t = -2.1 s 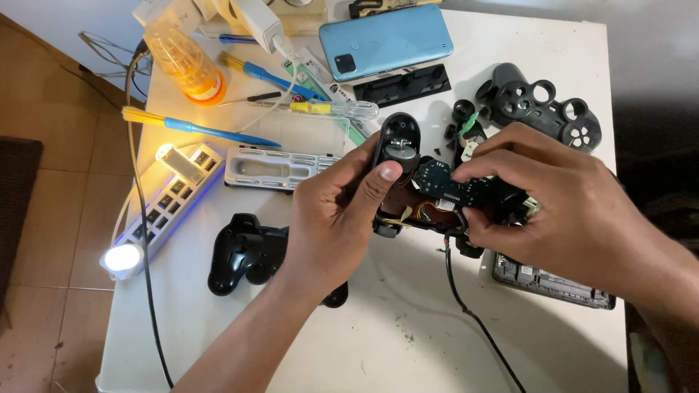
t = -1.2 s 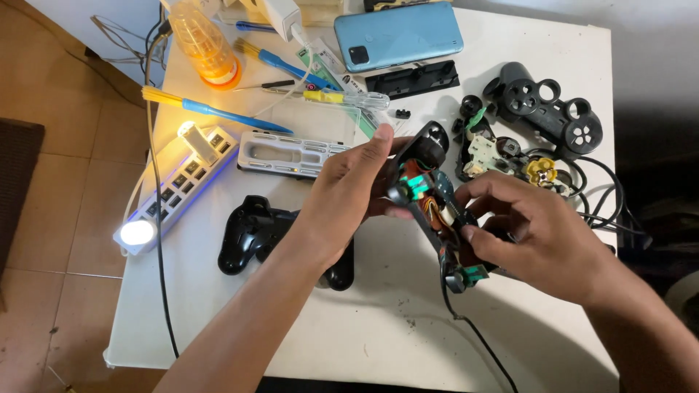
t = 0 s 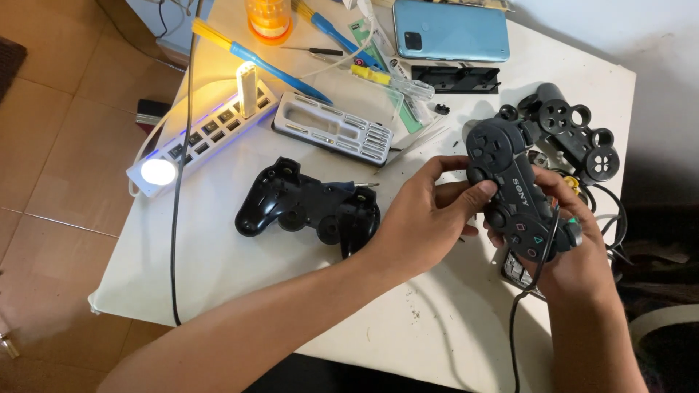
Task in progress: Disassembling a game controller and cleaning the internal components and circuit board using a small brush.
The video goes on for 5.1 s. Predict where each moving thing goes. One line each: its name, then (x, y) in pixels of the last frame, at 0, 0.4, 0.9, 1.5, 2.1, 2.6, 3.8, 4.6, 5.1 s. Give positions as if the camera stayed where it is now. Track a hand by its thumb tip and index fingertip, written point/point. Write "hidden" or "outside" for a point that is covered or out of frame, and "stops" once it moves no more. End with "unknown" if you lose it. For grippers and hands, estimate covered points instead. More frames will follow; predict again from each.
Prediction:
opened black wired controller with circuit board: (516, 194) (511, 205) (530, 225) (515, 226) (495, 230) (490, 241) (478, 247) stops
small round vibration motor: hidden (533, 141) (547, 156) (563, 172) (555, 234) (555, 234) (519, 274) (533, 268) (536, 276)
left hand: (491, 184)/(479, 170) (499, 183)/(503, 154) (507, 210)/(512, 176) (498, 196)/(511, 172) (508, 180)/(487, 173) (462, 288)/(452, 246) (421, 279)/(424, 265) stops
right hand: (534, 207)/(525, 172) (521, 234)/(535, 190) (545, 203)/(538, 150) (573, 202)/(563, 138) (530, 247)/(566, 194) (494, 285)/(529, 237) (514, 288)/(498, 268) (544, 272)/(526, 257) (535, 288)/(521, 261)

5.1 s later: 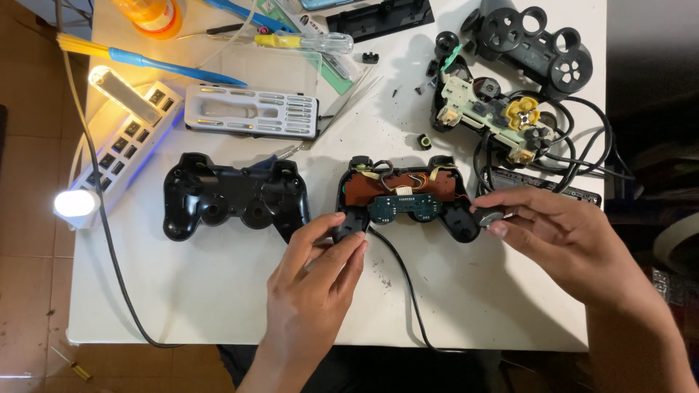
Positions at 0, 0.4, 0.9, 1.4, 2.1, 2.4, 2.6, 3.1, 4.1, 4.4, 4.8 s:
opened black wired controller with circuit board: (403, 199) (404, 199) (402, 198) (399, 205) (387, 204) (380, 201) stops
small round vibration motor: (488, 216) (473, 221) (492, 202) (484, 230) hidden hidden hidden hidden hidden hidden hidden
left hand: (361, 247)/(360, 234) (361, 247)/(362, 234) (361, 249)/(361, 234) (353, 242)/(351, 241) (347, 245)/(340, 256) (347, 242)/(345, 254) (348, 241)/(345, 252) (353, 244)/(347, 251) (340, 207)/(347, 198) (330, 203)/(355, 198) (338, 210)/(335, 208)
right hand: (496, 229)/(479, 202) (474, 239)/(469, 205) (493, 220)/(494, 191) (490, 252)/(484, 235) (401, 238)/(406, 189) (393, 227)/(394, 200) (397, 217)/(399, 197) (409, 218)/(413, 204) (403, 194)/(392, 181) (388, 215)/(393, 195) (399, 216)/(391, 195)

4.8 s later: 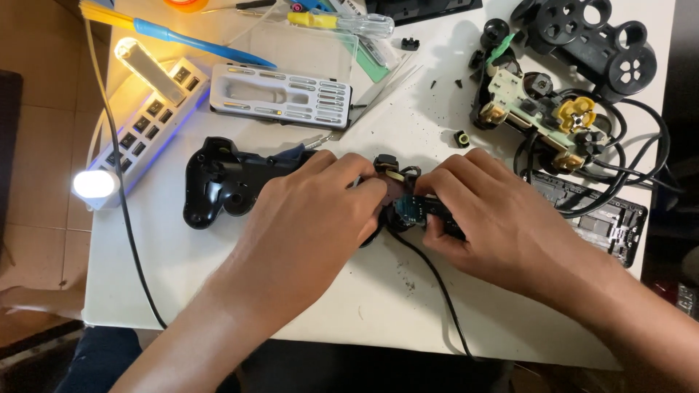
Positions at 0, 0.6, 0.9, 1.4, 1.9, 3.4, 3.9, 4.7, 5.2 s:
opened black wired controller with circuit board: (413, 203) (409, 200) (409, 196) (408, 199) (410, 199) (439, 196) (459, 197) (452, 190) (453, 189)
left hand: (366, 206)/(364, 205) (324, 205)/(357, 209) (317, 202)/(359, 208) (364, 202)/(357, 211) (341, 201)/(356, 225) (386, 213)/(397, 184) (400, 199)/(420, 208) (482, 172)/(456, 189) (490, 169)/(455, 196)
right hand: (431, 218)/(424, 194) (425, 221)/(421, 193) (428, 207)/(422, 181) (430, 202)/(420, 187) (425, 203)/(429, 188) (483, 255)/(515, 167) (490, 202)/(484, 186) (496, 198)/(491, 192) (498, 186)/(495, 184)

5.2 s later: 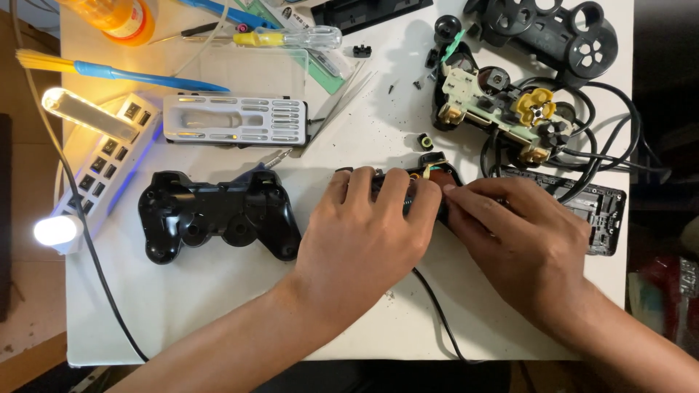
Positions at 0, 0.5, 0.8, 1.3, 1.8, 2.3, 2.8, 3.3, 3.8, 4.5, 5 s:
opened black wired controller with circuit board: (406, 199) (405, 205) (402, 207) (398, 214) (400, 215) (396, 220) (388, 222) (383, 220) (380, 224) stops
left hand: (439, 176)/(405, 207) (396, 232)/(388, 198) (401, 229)/(395, 189) (401, 237)/(397, 182) (403, 240)/(385, 203) (357, 295)/(320, 259) (359, 286)/(346, 272) (357, 286)/(349, 274) (338, 283)/(342, 284) (340, 283)/(327, 283) (336, 281)/(324, 284)
right hand: (455, 190)/(450, 188) (440, 212)/(451, 189) (449, 201)/(447, 183) (454, 207)/(457, 185) (449, 228)/(449, 198) (430, 255)/(435, 188) (400, 246)/(406, 190) (398, 236)/(389, 191) (400, 236)/(400, 196) (394, 245)/(384, 215) (398, 220)/(395, 206)

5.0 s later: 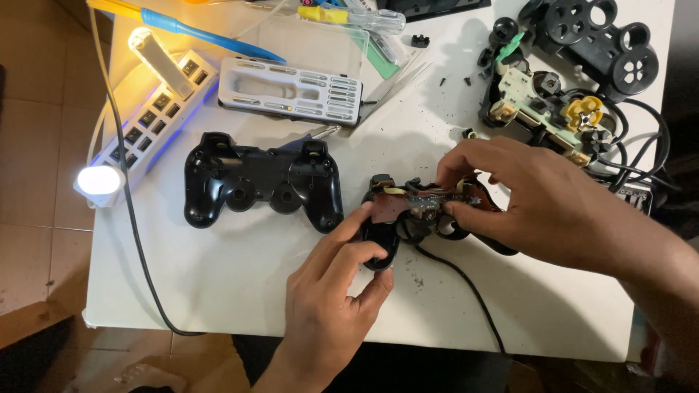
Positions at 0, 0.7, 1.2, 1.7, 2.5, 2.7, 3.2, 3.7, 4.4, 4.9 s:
left hand: (381, 262)/(376, 262) (385, 261)/(384, 260) (383, 264)/(383, 259) (388, 266)/(383, 260) (382, 266)/(387, 264) (383, 267)/(386, 264) (386, 260)/(379, 257) (383, 270)/(390, 258) (376, 254)/(399, 253) (381, 253)/(401, 251)
right hand: (450, 208)/(445, 194) (456, 217)/(444, 212) (440, 232)/(441, 226) (456, 267)/(464, 259) (445, 223)/(432, 189) (445, 213)/(452, 202) (436, 232)/(441, 203) (443, 213)/(429, 199) (444, 198)/(430, 195) (441, 204)/(437, 192)

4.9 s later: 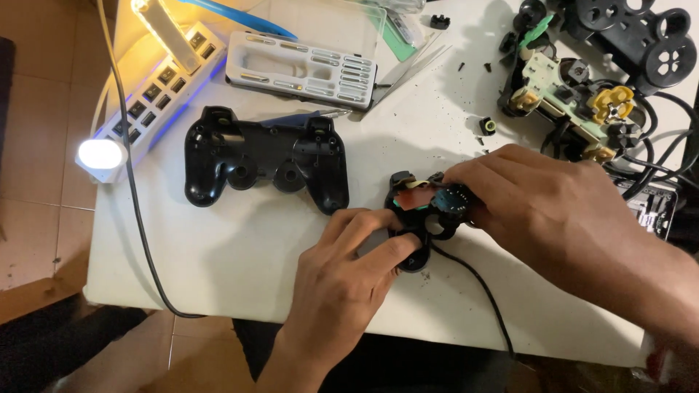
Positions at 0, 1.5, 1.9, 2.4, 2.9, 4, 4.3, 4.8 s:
opened black wired controller with circuit board: (441, 203) (464, 197) (462, 201) (467, 205) (460, 209) (462, 210) (472, 215) (465, 218)
left hand: (392, 244)/(414, 242) (379, 209)/(407, 189) (411, 230)/(412, 197) (424, 216)/(435, 186) (370, 201)/(410, 183) (417, 186)/(411, 195) (428, 185)/(422, 182) (429, 172)/(419, 181)
right hand: (457, 196)/(454, 183) (517, 201)/(529, 173) (523, 200)/(516, 180) (519, 191)/(510, 163) (520, 178)/(504, 176) (508, 188)/(505, 176) (529, 193)/(518, 186) (460, 243)/(458, 185)

